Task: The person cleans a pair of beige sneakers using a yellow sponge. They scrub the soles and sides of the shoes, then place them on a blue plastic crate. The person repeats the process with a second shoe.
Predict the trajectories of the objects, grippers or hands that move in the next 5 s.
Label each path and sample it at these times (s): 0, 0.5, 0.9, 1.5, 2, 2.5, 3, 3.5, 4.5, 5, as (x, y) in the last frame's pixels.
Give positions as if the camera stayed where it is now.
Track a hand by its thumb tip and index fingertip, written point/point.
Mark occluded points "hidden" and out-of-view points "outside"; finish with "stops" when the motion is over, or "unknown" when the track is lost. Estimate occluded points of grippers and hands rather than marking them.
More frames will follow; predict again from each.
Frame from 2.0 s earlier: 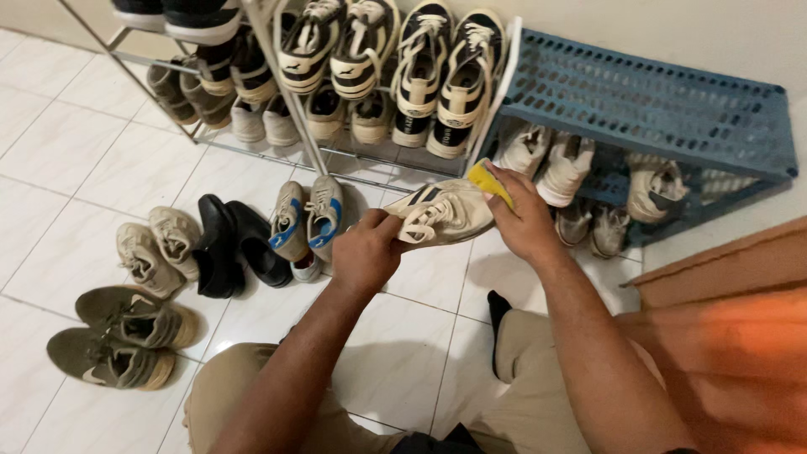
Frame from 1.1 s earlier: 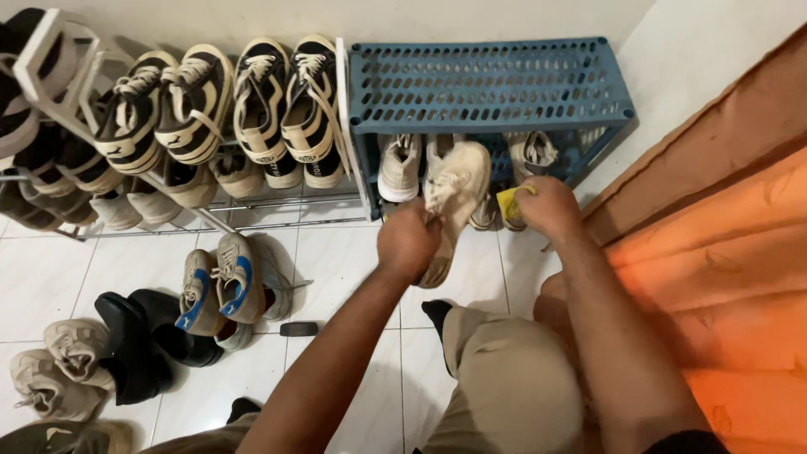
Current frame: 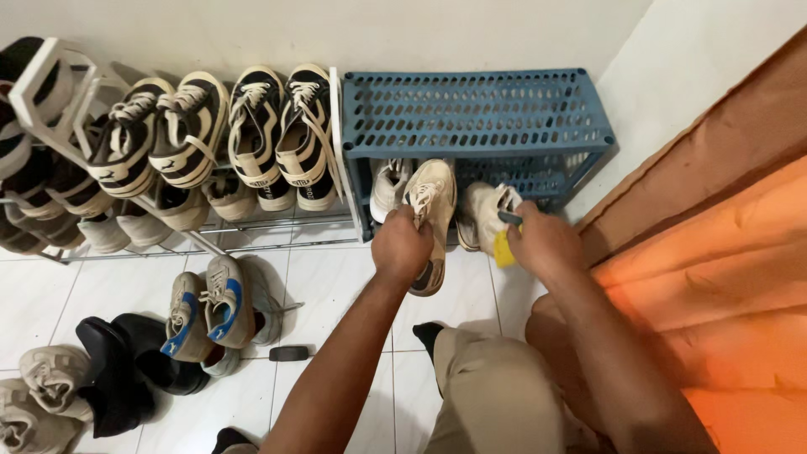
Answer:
yellow sponge: (503, 247) (485, 204) (439, 162) (452, 179) (454, 174) (545, 169) (538, 170) (450, 172) (577, 171) (464, 239)
beige sneaker with dark stripes: (430, 217) (410, 145) (385, 116) (386, 110) (388, 107) (491, 99) (488, 98) (395, 106) (529, 99) (535, 113)
beige sneaker with dark stripes: (493, 214) (483, 132) (432, 98) (437, 101) (441, 104) (546, 101) (543, 94) (447, 102) (583, 100) (583, 111)
left hand: (427, 224)/(415, 221) (411, 150)/(395, 148) (384, 95)/(377, 101) (410, 173)/(390, 125) (409, 161)/(397, 130) (508, 156)/(501, 124) (505, 157)/(493, 126) (412, 161)/(394, 129) (546, 163)/(540, 128) (415, 214)/(407, 187)
right hand: (511, 229)/(521, 214) (492, 178)/(509, 167) (441, 142)/(451, 129) (452, 161)/(464, 128) (458, 151)/(470, 130) (556, 146)/(569, 125) (549, 150)/(559, 132) (457, 148)/(465, 130) (593, 146)/(607, 119) (457, 211)/(460, 182)

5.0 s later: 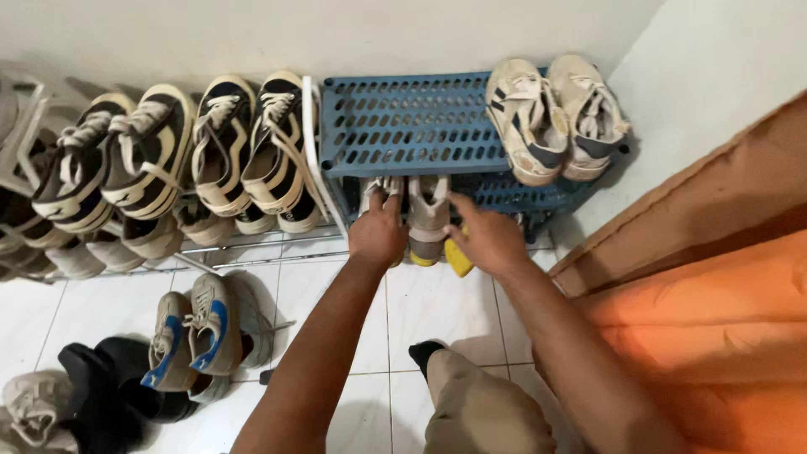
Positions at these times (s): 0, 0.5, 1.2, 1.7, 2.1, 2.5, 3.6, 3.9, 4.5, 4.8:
yellow sponge: (458, 256) (441, 259) (508, 303) (480, 219) (480, 189) (475, 197) (224, 305) (187, 342) (141, 396) (146, 392)
white sneaker: (381, 198) (383, 206) (399, 275) (401, 139) (406, 115) (410, 127) (380, 195) stops
white sneaker: (429, 209) (431, 213) (463, 256) (467, 142) (465, 113) (470, 120) (417, 263) stops
left hand: (406, 227)/(397, 199) (395, 230)/(397, 217) (414, 257)/(411, 231) (416, 179)/(420, 163) (431, 159)/(433, 143) (426, 189)/(410, 134) (212, 346)/(199, 337) (117, 414)/(104, 413) outside outside
right hand: (450, 227)/(452, 195) (441, 239)/(446, 224) (491, 275)/(496, 246) (478, 186)/(485, 167) (483, 160)/(487, 140) (489, 166)/(509, 125) (222, 299)/(221, 288) (178, 336)/(187, 326) (137, 397)/(153, 379) (146, 396)/(157, 377)

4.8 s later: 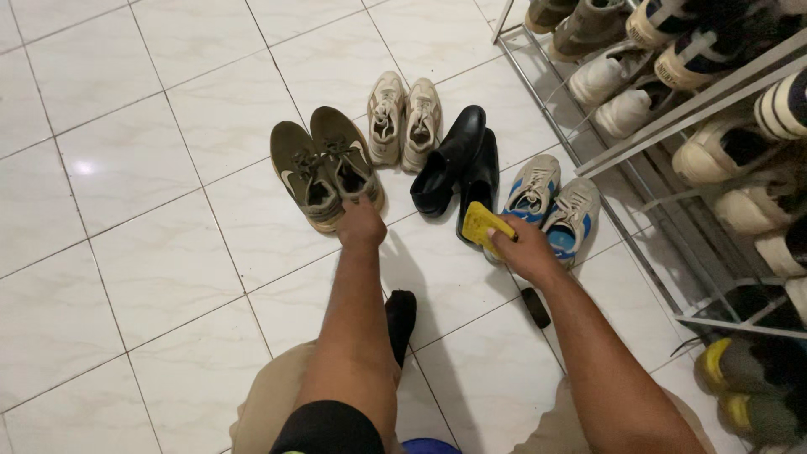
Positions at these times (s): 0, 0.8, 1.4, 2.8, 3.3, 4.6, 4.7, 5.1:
yellow sponge: (485, 226) (512, 240) (521, 240) (712, 302) (682, 301) (671, 333) (668, 334) (645, 346)
olive green sneaker: (345, 154) (342, 162) (408, 226) (629, 289) (634, 301) (622, 309) (616, 318) (634, 308)
left hand: (371, 217)/(360, 193) (369, 225)/(363, 210) (429, 232)/(416, 231) (629, 306)/(593, 296) (632, 349)/(595, 338) (606, 336)/(596, 330) (598, 318)/(603, 301) (590, 327)/(590, 306)
right hand: (491, 233)/(495, 224) (514, 251)/(517, 245) (533, 245)/(533, 232) (693, 343)/(708, 297) (672, 320)/(683, 291) (657, 336)/(658, 300) (663, 339)/(660, 301) (641, 348)/(648, 314)

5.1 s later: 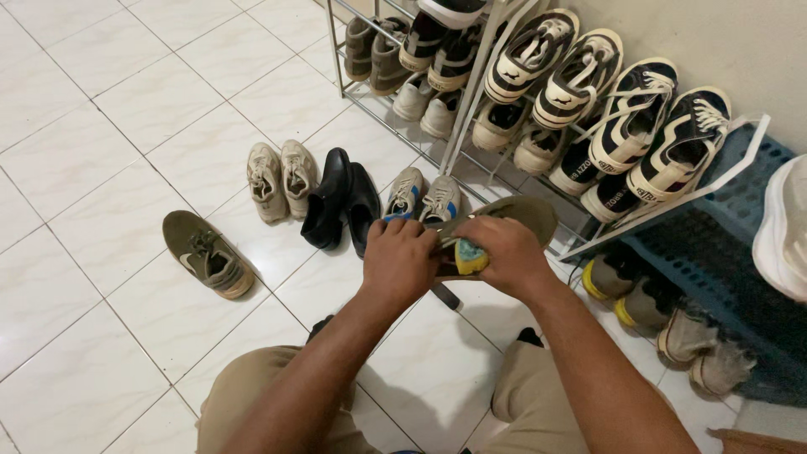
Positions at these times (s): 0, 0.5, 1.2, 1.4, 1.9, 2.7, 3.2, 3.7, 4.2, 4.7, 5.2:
yellow sponge: (470, 256) (529, 200) (473, 213) (437, 244) (457, 228) (512, 190) (491, 210) (461, 221) (498, 205) (521, 195) (532, 181)
olive green sneaker: (469, 236) (437, 214) (423, 220) (422, 217) (427, 216) (419, 210) (438, 231) (435, 232) (441, 234) (443, 230) (450, 225)
left hand: (437, 260)/(431, 244) (409, 232)/(399, 225) (398, 227)/(383, 229) (397, 226)/(380, 226) (400, 230)/(386, 225) (398, 231)/(402, 220) (433, 257)/(432, 251) (444, 262)/(440, 256) (440, 264)/(440, 253) (425, 252)/(426, 242) (411, 239)/(408, 233)
right hand: (472, 260)/(460, 231) (508, 206)/(537, 175) (474, 239)/(474, 202) (452, 266)/(437, 239) (467, 253)/(458, 225) (512, 212)/(515, 180) (497, 233)/(492, 207) (473, 247)/(462, 222) (502, 226)/(498, 202) (530, 212)/(525, 191) (529, 206)/(536, 173)

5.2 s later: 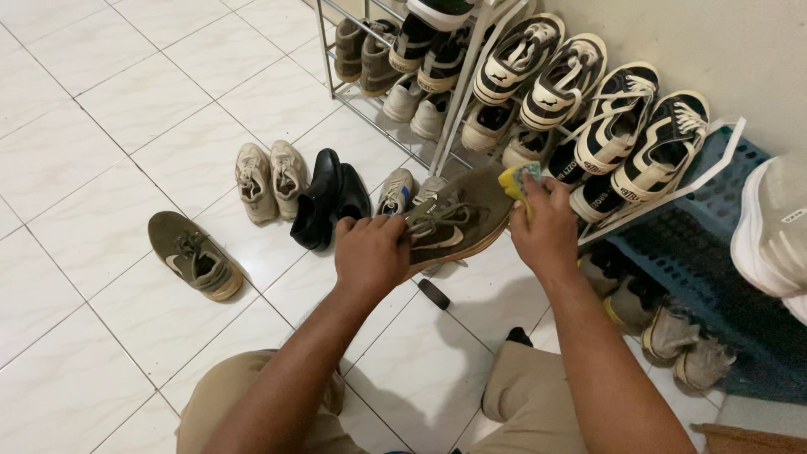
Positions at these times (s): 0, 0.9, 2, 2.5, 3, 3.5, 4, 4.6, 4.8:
yellow sponge: (521, 182) (419, 242) (452, 229) (492, 209) (472, 196) (499, 190) (474, 201) (424, 241) (466, 207)
olive green sneaker: (441, 224) (416, 216) (425, 219) (432, 221) (429, 238) (428, 232) (421, 217) stops
left hand: (402, 238)/(400, 232) (392, 217)/(379, 226) (400, 232)/(393, 231) (401, 235)/(395, 229) (415, 252)/(416, 245) (407, 244)/(408, 241) (394, 229)/(389, 228) (386, 221)/(377, 223) (390, 220)/(378, 222)
right hand: (518, 205)/(525, 174) (431, 273)/(417, 242) (461, 249)/(451, 225) (506, 218)/(497, 204) (489, 221)/(479, 193) (507, 215)/(498, 188) (483, 229)/(479, 202) (437, 267)/(426, 240) (475, 235)/(465, 206)

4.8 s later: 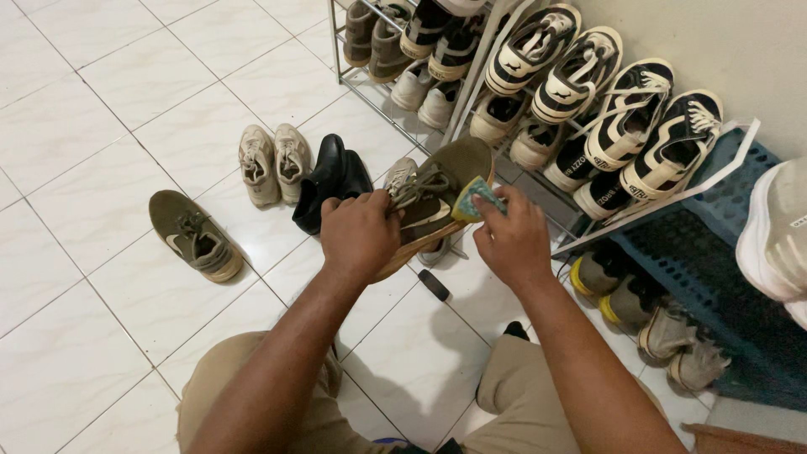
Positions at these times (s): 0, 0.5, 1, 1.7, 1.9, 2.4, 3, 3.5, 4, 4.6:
yellow sponge: (474, 201) (418, 244) (468, 203) (451, 213) (421, 244) (443, 220) (431, 227) (471, 225) (465, 232) (465, 213)
olive green sneaker: (422, 207) (426, 198) (427, 212) (425, 208) (417, 194) (412, 208) (412, 208) (444, 249) (432, 261) (426, 256)
left hand: (397, 211)/(385, 212) (397, 209)/(382, 210) (404, 214)/(387, 219) (403, 213)/(389, 220) (397, 206)/(385, 216) (404, 208)/(392, 217) (412, 211)/(401, 222) (436, 258)/(448, 208) (436, 288)/(454, 229) (437, 267)/(434, 226)
right hand: (482, 229)/(474, 199) (425, 272)/(414, 241) (472, 232)/(470, 200) (459, 244)/(451, 210) (434, 273)/(420, 241) (452, 248)/(445, 216) (419, 283)/(438, 222) (459, 280)/(466, 233) (458, 288)/(454, 239) (463, 225)/(461, 208)

